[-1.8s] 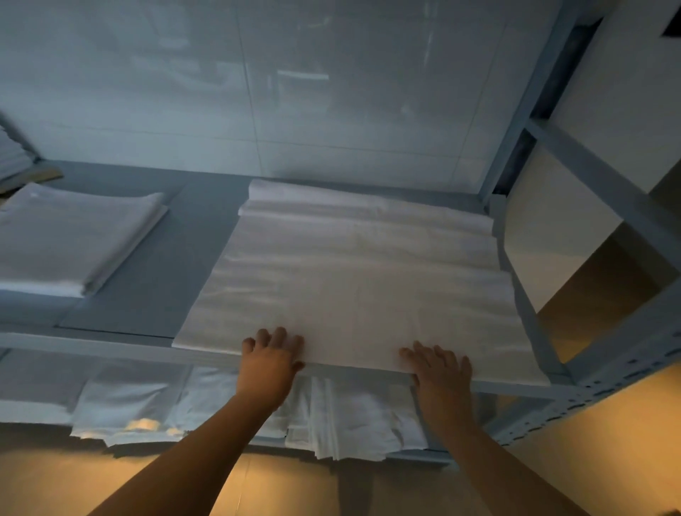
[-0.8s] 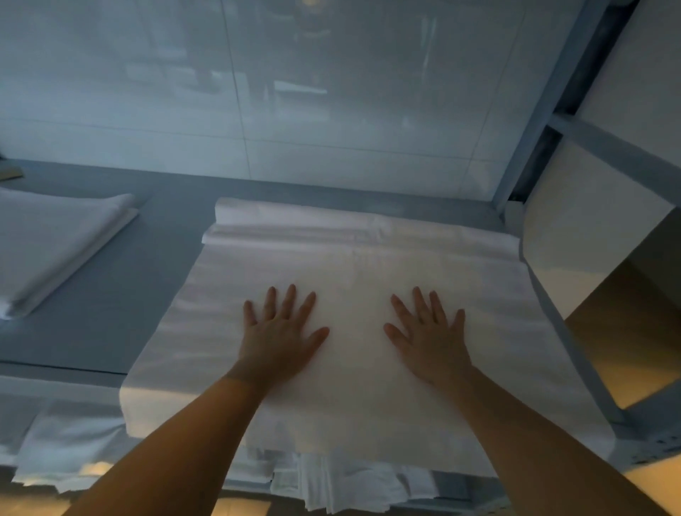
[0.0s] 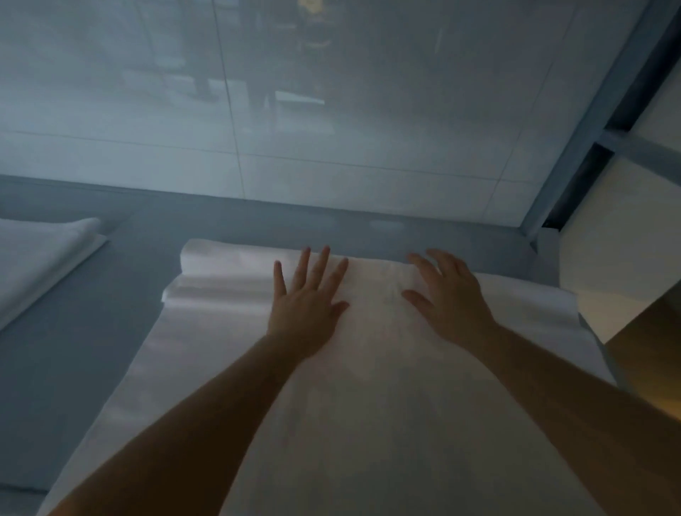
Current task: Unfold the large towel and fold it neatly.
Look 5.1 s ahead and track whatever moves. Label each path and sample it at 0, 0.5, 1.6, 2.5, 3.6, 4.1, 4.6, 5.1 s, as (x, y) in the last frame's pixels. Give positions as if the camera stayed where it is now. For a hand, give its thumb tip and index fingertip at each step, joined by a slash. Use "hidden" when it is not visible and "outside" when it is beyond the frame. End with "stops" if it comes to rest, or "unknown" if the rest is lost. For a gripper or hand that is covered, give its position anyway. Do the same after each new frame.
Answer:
large white towel: (367, 388) (374, 355) (382, 419) (370, 362) (360, 385) (355, 365) (351, 359) (359, 414)
left hand: (348, 298)/(344, 255) (324, 293)/(328, 266) (323, 326)/(306, 339) (328, 270)/(328, 257) (345, 378)/(349, 328) (336, 352)/(331, 316) (324, 343)/(330, 313) (309, 373)/(335, 340)
right hand: (403, 290)/(412, 253) (424, 306)/(421, 281) (447, 364)/(451, 360) (374, 305)/(366, 282) (385, 373)/(381, 333) (381, 282)/(385, 249) (375, 273)/(370, 262) (387, 379)/(395, 374)

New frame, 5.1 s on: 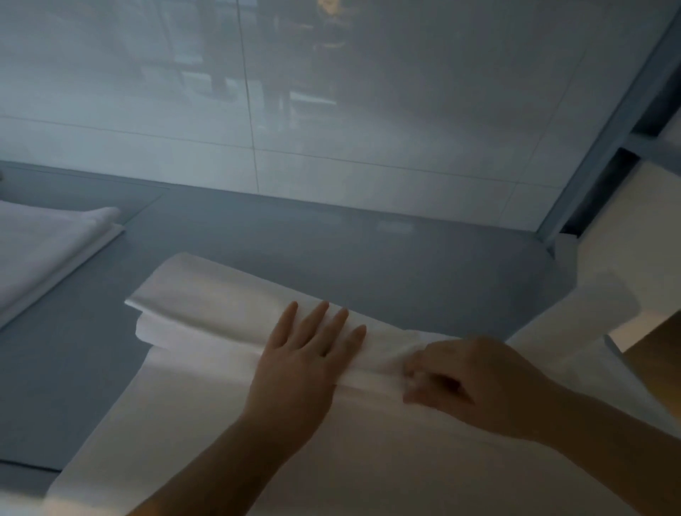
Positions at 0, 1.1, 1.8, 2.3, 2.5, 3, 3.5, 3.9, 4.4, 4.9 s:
large white towel: (372, 415) (380, 405) (399, 367) (383, 410) (389, 423) (389, 400) (387, 401) (386, 387) (381, 375) (380, 372)
left hand: (321, 370)/(348, 338) (349, 397)/(352, 345) (399, 377)/(385, 335) (408, 425)/(402, 418) (415, 389)/(416, 354) (404, 387)/(389, 343) (403, 390)/(388, 347) (404, 392)/(389, 347) (373, 308)/(378, 252) (359, 299)/(367, 281)
right hand: (404, 380)/(410, 375) (398, 309)/(401, 289) (421, 247)/(423, 241) (408, 369)/(391, 331) (404, 394)/(385, 363) (377, 298)/(387, 292) (404, 318)/(394, 308) (400, 268)/(406, 237) (406, 299)/(404, 300) (411, 328)/(396, 305)

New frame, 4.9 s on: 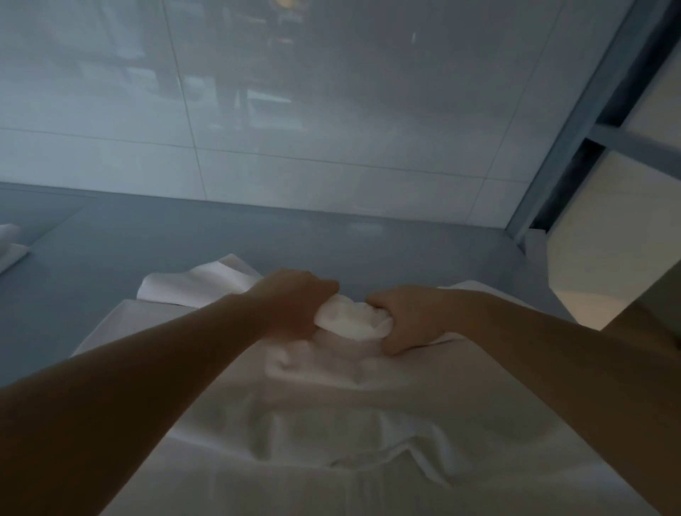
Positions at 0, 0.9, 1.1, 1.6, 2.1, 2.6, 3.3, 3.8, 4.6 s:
large white towel: (351, 404) (343, 376) (341, 377) (353, 391) (361, 442) (359, 401) (353, 357) (350, 342) (339, 336)
left hand: (323, 319)/(331, 296) (318, 297)/(330, 270) (356, 328)/(355, 289) (313, 313)/(308, 281) (304, 441)/(303, 408) (244, 252)/(251, 190) (313, 269)/(296, 241) (331, 260)/(322, 236) (254, 244)/(240, 224)
right hand: (383, 350)/(366, 322) (410, 295)/(402, 270) (364, 316)/(358, 284) (429, 319)/(426, 291) (449, 451)/(438, 401) (477, 272)/(471, 221) (402, 276)/(413, 257) (401, 265)/(407, 247) (401, 264)/(412, 250)

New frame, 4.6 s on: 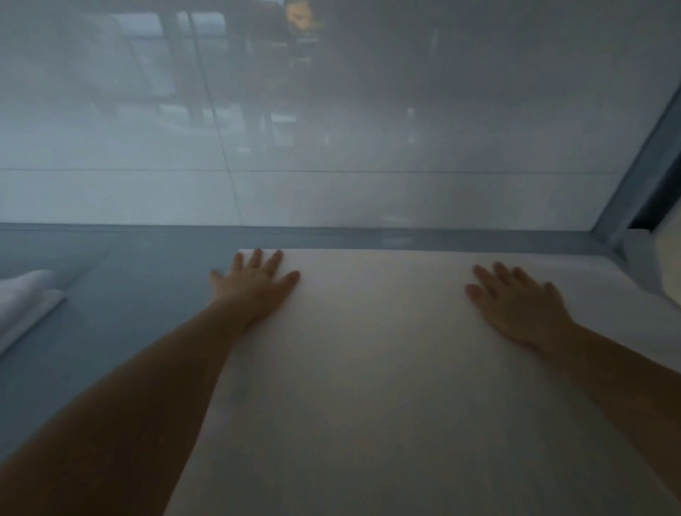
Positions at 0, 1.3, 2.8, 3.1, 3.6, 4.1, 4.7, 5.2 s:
large white towel: (404, 378) (450, 422) outside (429, 508) (413, 507) (425, 475) outside outside
left hand: (297, 272)/(279, 250) (445, 337)/(433, 300) (257, 420)/(217, 370) (273, 352)/(257, 310) (373, 429)/(342, 359) (367, 376)/(341, 323) (407, 476)/(380, 397) outside
right hand: (473, 285)/(482, 266) (469, 339)/(463, 301) (480, 499)/(475, 420) (472, 492)/(468, 415) (453, 446)/(454, 384) (499, 397)/(496, 349) (559, 484)/(558, 415) outside

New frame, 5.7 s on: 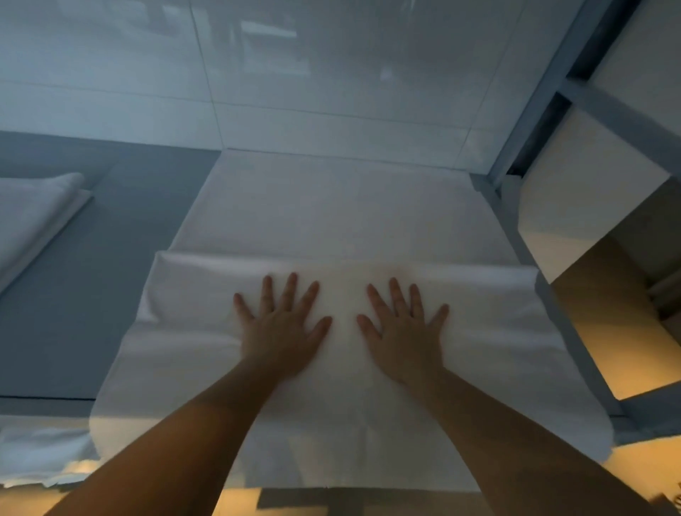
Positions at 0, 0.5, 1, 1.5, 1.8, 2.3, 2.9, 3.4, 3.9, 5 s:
large white towel: (351, 314) (340, 307) (332, 306) (355, 308) (354, 310) (348, 300) (344, 264) (346, 264) (347, 265) (339, 331)
left hand: (328, 315)/(313, 276) (319, 270)/(311, 240) (320, 268)/(312, 240) (217, 268)/(200, 246) (331, 329)/(319, 293) (330, 317)/(315, 279) (321, 275)/(311, 245) (228, 301)/(212, 274) (238, 335)/(215, 303) outside/(175, 498)
right hand: (361, 314)/(372, 283) (322, 271)/(322, 249) (394, 284)/(396, 261) (331, 291)/(344, 264) (331, 293)/(340, 267) (377, 327)/(390, 295) (365, 293)/(373, 266) (442, 316)/(459, 295) (467, 342)/(484, 315) (573, 515)/(543, 490)

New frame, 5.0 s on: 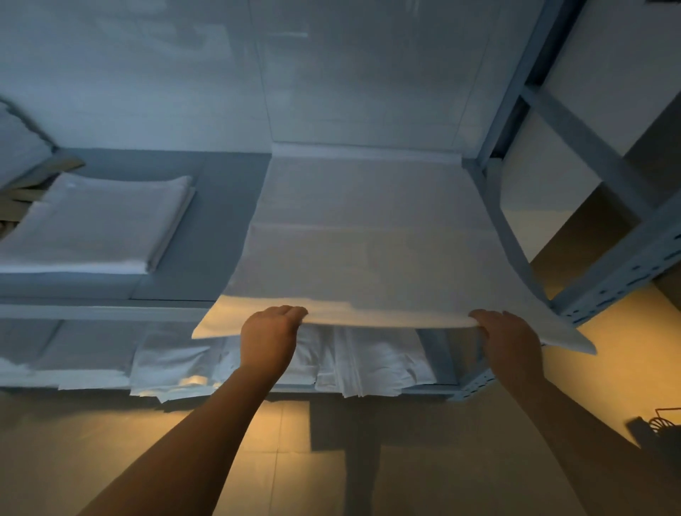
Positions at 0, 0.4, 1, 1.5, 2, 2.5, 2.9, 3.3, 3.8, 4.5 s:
large white towel: (372, 245) (387, 252) (463, 302) (439, 263) (394, 241) (374, 260) (365, 258) (357, 258) (355, 256) (373, 252)
left hand: (287, 335)/(300, 320) (274, 305)/(276, 305) (301, 267)/(268, 269) (296, 181)/(261, 189) (312, 161)/(289, 167) (307, 211)/(292, 214) (298, 205)/(287, 213) (296, 197)/(288, 205) (295, 200)/(285, 204) (389, 198)/(380, 200)
right hand: (491, 327)/(477, 318) (546, 306)/(535, 307) (646, 265)/(659, 268) (566, 171)/(583, 176) (470, 150)/(492, 156) (424, 207)/(435, 209) (365, 214)/(375, 214) (356, 201)/(365, 204) (348, 206)/(359, 208) (431, 205)/(441, 208)

